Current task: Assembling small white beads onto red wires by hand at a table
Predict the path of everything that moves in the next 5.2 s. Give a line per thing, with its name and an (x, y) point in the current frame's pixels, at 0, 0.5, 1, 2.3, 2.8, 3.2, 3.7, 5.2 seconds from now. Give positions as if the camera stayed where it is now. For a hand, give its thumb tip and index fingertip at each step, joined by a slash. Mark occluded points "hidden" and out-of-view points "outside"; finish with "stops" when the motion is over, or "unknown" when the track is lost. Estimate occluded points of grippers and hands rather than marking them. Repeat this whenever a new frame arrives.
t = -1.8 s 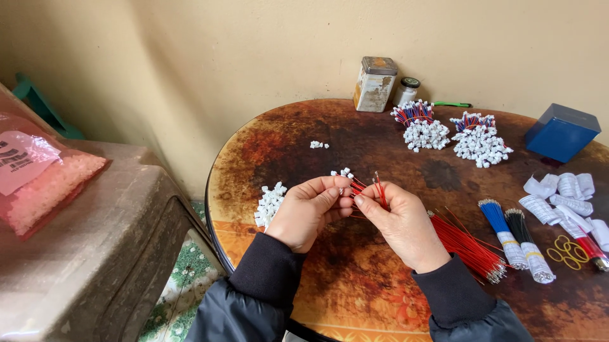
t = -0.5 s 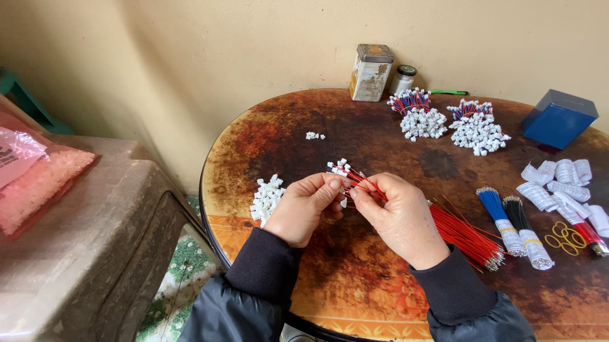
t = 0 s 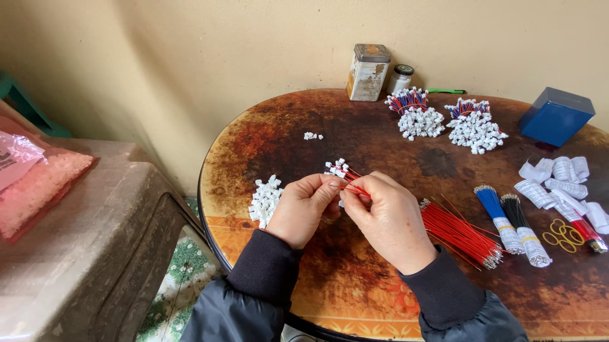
small bunch of red wires: (360, 191) (364, 175) (365, 172) (379, 188) (372, 190) (362, 189) (368, 177) (374, 191)
left hand: (338, 181)/(344, 186) (291, 174)/(295, 169) (302, 203)/(300, 199) (332, 176)/(340, 177) (336, 178)/(340, 180) (341, 181)/(342, 182) (299, 202)/(297, 187) (335, 187)/(343, 184)
right hand: (347, 192)/(350, 196) (362, 184)/(360, 185) (359, 178)/(352, 176) (353, 190)/(356, 191) (354, 191)/(357, 192) (352, 190)/(353, 187) (360, 179)/(355, 176) (359, 195)/(356, 197)

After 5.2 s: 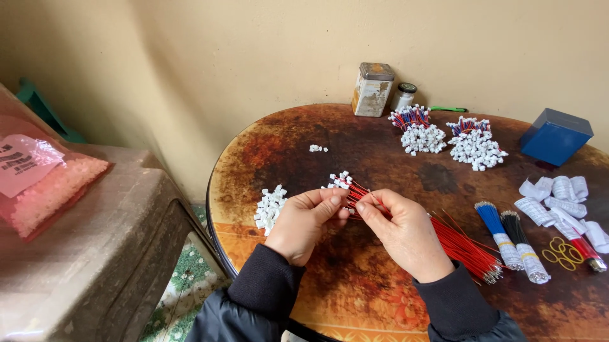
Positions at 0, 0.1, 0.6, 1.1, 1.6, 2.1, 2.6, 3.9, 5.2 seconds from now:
small bunch of red wires: (377, 202) (377, 202) (373, 201) (373, 208) (367, 205) (367, 195) (370, 187) (362, 204) (362, 207)
left hand: (339, 197)/(347, 195) (341, 197)/(347, 193) (337, 199)/(344, 193) (342, 202)/(347, 195) (343, 199)/(344, 191) (299, 214)/(296, 194) (314, 219)/(313, 205) (338, 201)/(346, 191) (339, 204)/(343, 196)
right hand: (362, 205)/(359, 207) (362, 206)/(358, 209) (360, 205)/(358, 208) (358, 206)/(357, 209) (351, 206)/(349, 206) (365, 192)/(360, 186) (374, 192)/(374, 193) (359, 208)/(357, 216) (358, 209)/(360, 217)

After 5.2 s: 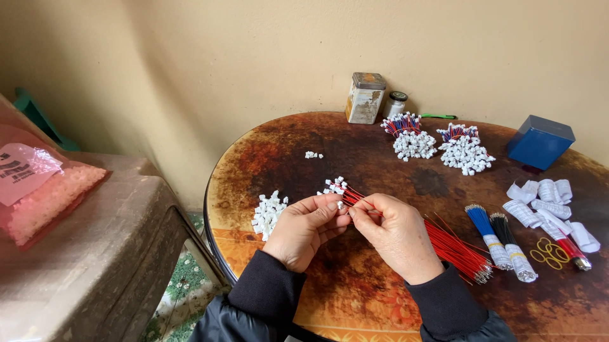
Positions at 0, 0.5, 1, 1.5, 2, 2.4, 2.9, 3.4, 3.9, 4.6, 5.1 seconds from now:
pile of red wires with white beads: (349, 195) (349, 195) (349, 195) (349, 195) (349, 195) (349, 195) (349, 195) (349, 195) (349, 195) (349, 195) (366, 202)
large pile of bare red wires: (456, 251) (456, 251) (456, 251) (456, 251) (456, 251) (456, 251) (456, 251) (456, 251) (456, 251) (456, 251) (434, 236)
left hand: (336, 207)/(339, 200) (336, 203)/(338, 200) (337, 204)/(340, 199) (296, 218)/(299, 206) (319, 209)/(322, 203) (335, 209)/(337, 197) (334, 209)/(338, 201) (335, 209)/(339, 201) (338, 209)/(340, 205) (319, 206)/(322, 190) (368, 231)/(377, 219)
right hand: (354, 212)/(357, 220) (348, 209)/(348, 213) (344, 209)/(343, 212) (359, 202)/(355, 202) (356, 208)/(353, 208) (350, 211)/(346, 212) (350, 210)/(347, 214) (350, 212)/(348, 216) (347, 214)/(350, 220) (363, 202)/(358, 197) (419, 247)/(431, 220)

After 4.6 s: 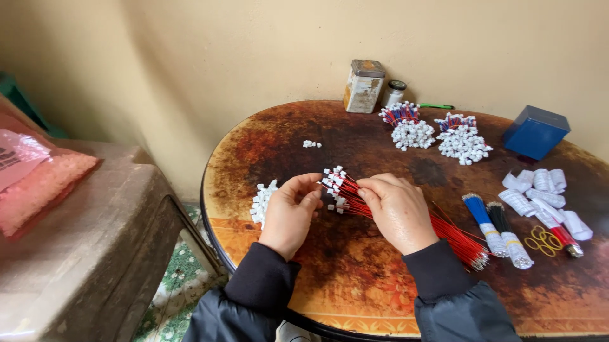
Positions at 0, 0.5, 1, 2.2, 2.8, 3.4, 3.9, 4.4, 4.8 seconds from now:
pile of red wires with white beads: (349, 195) (367, 191) (359, 174) (352, 176) stops
large pile of bare red wires: (457, 239) (434, 224) (441, 225) (460, 245) (470, 247) hidden hidden (447, 242) (447, 242)
handful of bare red wires: hidden hidden hidden (447, 204) (566, 162) (470, 201) (420, 222) (465, 229) (424, 214)
left hand: (319, 194)/(321, 179) (367, 219)/(376, 208) (352, 185)/(351, 188) (463, 264)/(443, 215) (476, 271)/(442, 222) (427, 163)/(439, 161) (349, 186)/(354, 175) (314, 181)/(316, 167) (368, 198)/(366, 190)
right hand: (363, 191)/(359, 185) (418, 235)/(430, 208) (437, 225)/(444, 206) (445, 208)/(440, 209) (565, 161)/(541, 157) (415, 219)/(406, 214) (413, 236)/(429, 240) (457, 236)/(471, 240) (413, 207)/(405, 213)

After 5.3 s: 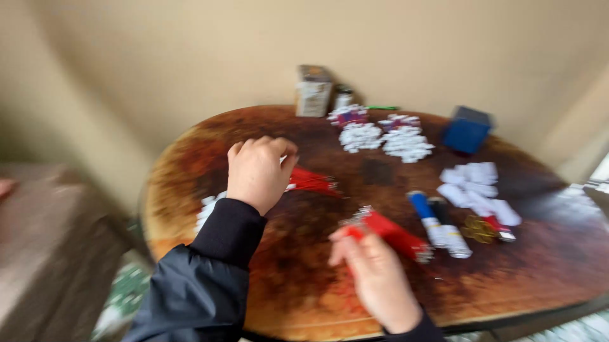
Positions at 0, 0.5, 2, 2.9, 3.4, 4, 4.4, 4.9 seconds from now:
handful of bare red wires: (356, 237) (315, 197) (324, 208) (322, 220) stops
left hand: (293, 157)/(294, 156) (245, 236)/(252, 225) (281, 223)/(283, 216) (285, 237)/(281, 233) (290, 220)/(292, 220) (280, 208)/(293, 213) (282, 211)/(290, 210) (283, 219)/(290, 217)
right hand: (345, 240)/(334, 237) (310, 203)/(297, 210) (309, 213)/(308, 218) (307, 224)/(307, 234) (302, 226)/(303, 234) (305, 226)/(309, 232) (305, 223)/(306, 228) (306, 229)/(310, 235)

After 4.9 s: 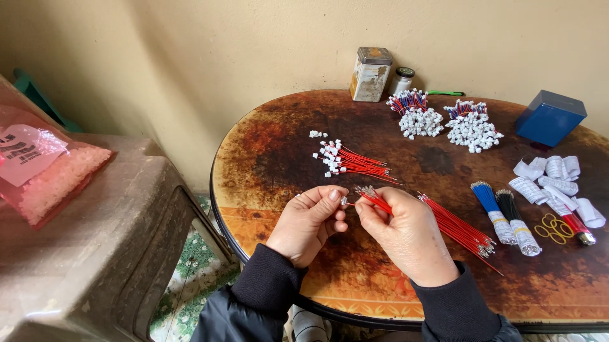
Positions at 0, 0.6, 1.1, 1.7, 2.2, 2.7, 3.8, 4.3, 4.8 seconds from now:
handful of bare red wires: (378, 201) (371, 203) (366, 200) (361, 201) (440, 176) (409, 190) (386, 203) (378, 206) (379, 208)
left hand: (338, 195)/(345, 195) (341, 193)/(345, 196) (341, 192)/(343, 195) (339, 189)/(343, 192) (322, 145)/(321, 148) (332, 201)/(318, 194) (348, 203)/(348, 193) (351, 207)/(346, 198) (355, 210)/(348, 196)
right hand: (362, 207)/(365, 213) (362, 207)/(363, 206) (357, 204)/(358, 202) (348, 199)/(351, 198) (427, 170)/(412, 179) (393, 183)/(391, 190) (366, 206)/(365, 213) (361, 209)/(361, 219) (362, 206)/(363, 218)

